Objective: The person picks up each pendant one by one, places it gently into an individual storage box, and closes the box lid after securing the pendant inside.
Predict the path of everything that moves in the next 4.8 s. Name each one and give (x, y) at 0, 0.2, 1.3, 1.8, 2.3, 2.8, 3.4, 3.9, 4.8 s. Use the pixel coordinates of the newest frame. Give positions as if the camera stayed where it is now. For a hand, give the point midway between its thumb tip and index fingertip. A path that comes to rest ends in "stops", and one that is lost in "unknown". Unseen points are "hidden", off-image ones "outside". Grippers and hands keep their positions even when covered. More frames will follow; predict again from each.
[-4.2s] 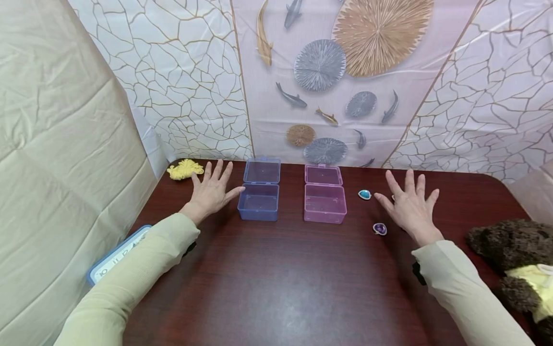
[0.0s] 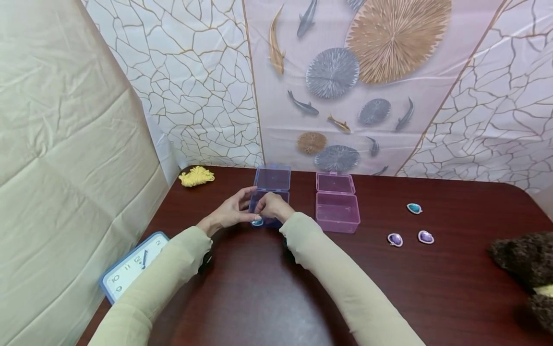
teal gem pendant: (415, 209) (415, 209) (415, 209) (416, 208) (406, 195) (344, 173) (275, 190) (263, 199) (259, 205)
right hand: (263, 215) (263, 215) (421, 201) (418, 206) (408, 190) (348, 172) (280, 187) (269, 197) (267, 203)

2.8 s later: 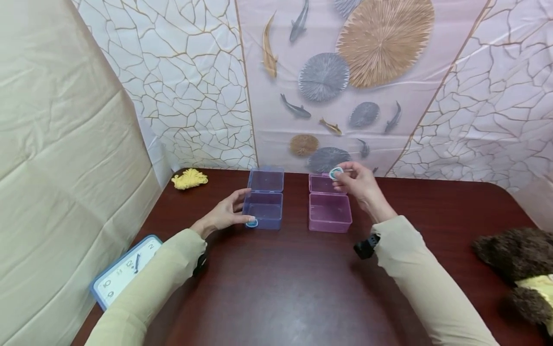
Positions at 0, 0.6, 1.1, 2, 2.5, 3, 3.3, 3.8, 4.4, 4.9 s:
teal gem pendant: (336, 174) (269, 191) (257, 201) (253, 207) (252, 209) stops
left hand: (258, 203) (259, 202) (258, 203) (258, 203) (258, 203) (258, 203) (258, 203) (259, 204) (265, 191) (317, 203)
right hand: (340, 173) (274, 188) (263, 198) (260, 205) (262, 206) (263, 207) (263, 207) (262, 199) (325, 187) (385, 215)

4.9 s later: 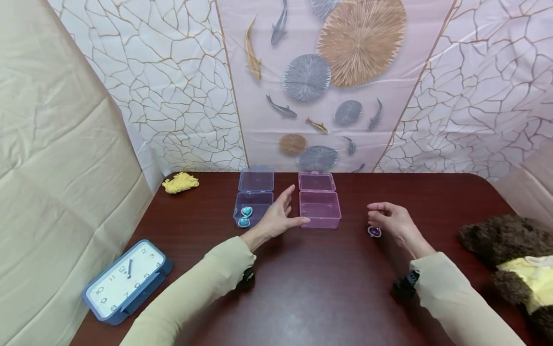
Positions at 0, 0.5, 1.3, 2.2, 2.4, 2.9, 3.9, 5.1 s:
purple gem pendant: (374, 231) (374, 231) (367, 229) (307, 208) (307, 211) (308, 220) stops
purple gem pendant: (402, 228) (402, 228) (402, 228) (402, 228) (402, 228) (402, 228) (402, 228) (386, 211)
right hand: (372, 209) (374, 226) (369, 224) (313, 206) (313, 209) (316, 214) (382, 197) (388, 207)

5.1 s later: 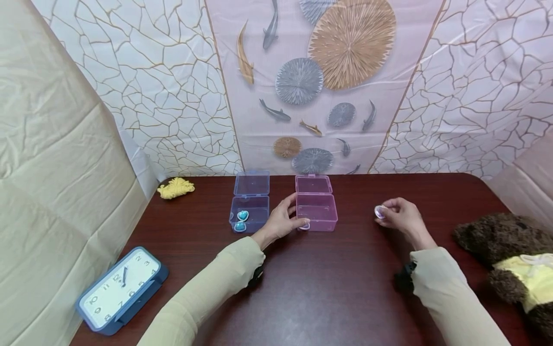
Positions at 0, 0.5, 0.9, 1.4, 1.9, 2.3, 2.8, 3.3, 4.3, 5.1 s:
purple gem pendant: (381, 212) (314, 201) (306, 206) (302, 211) stops
left hand: (309, 205) (309, 205) (308, 205) (309, 206) (310, 205) (310, 206) (308, 206) (308, 207) (304, 198) (240, 207)
right hand: (383, 208) (320, 198) (313, 204) (312, 208) (314, 203) (340, 183) (335, 185) (338, 193) (341, 194) (276, 178)

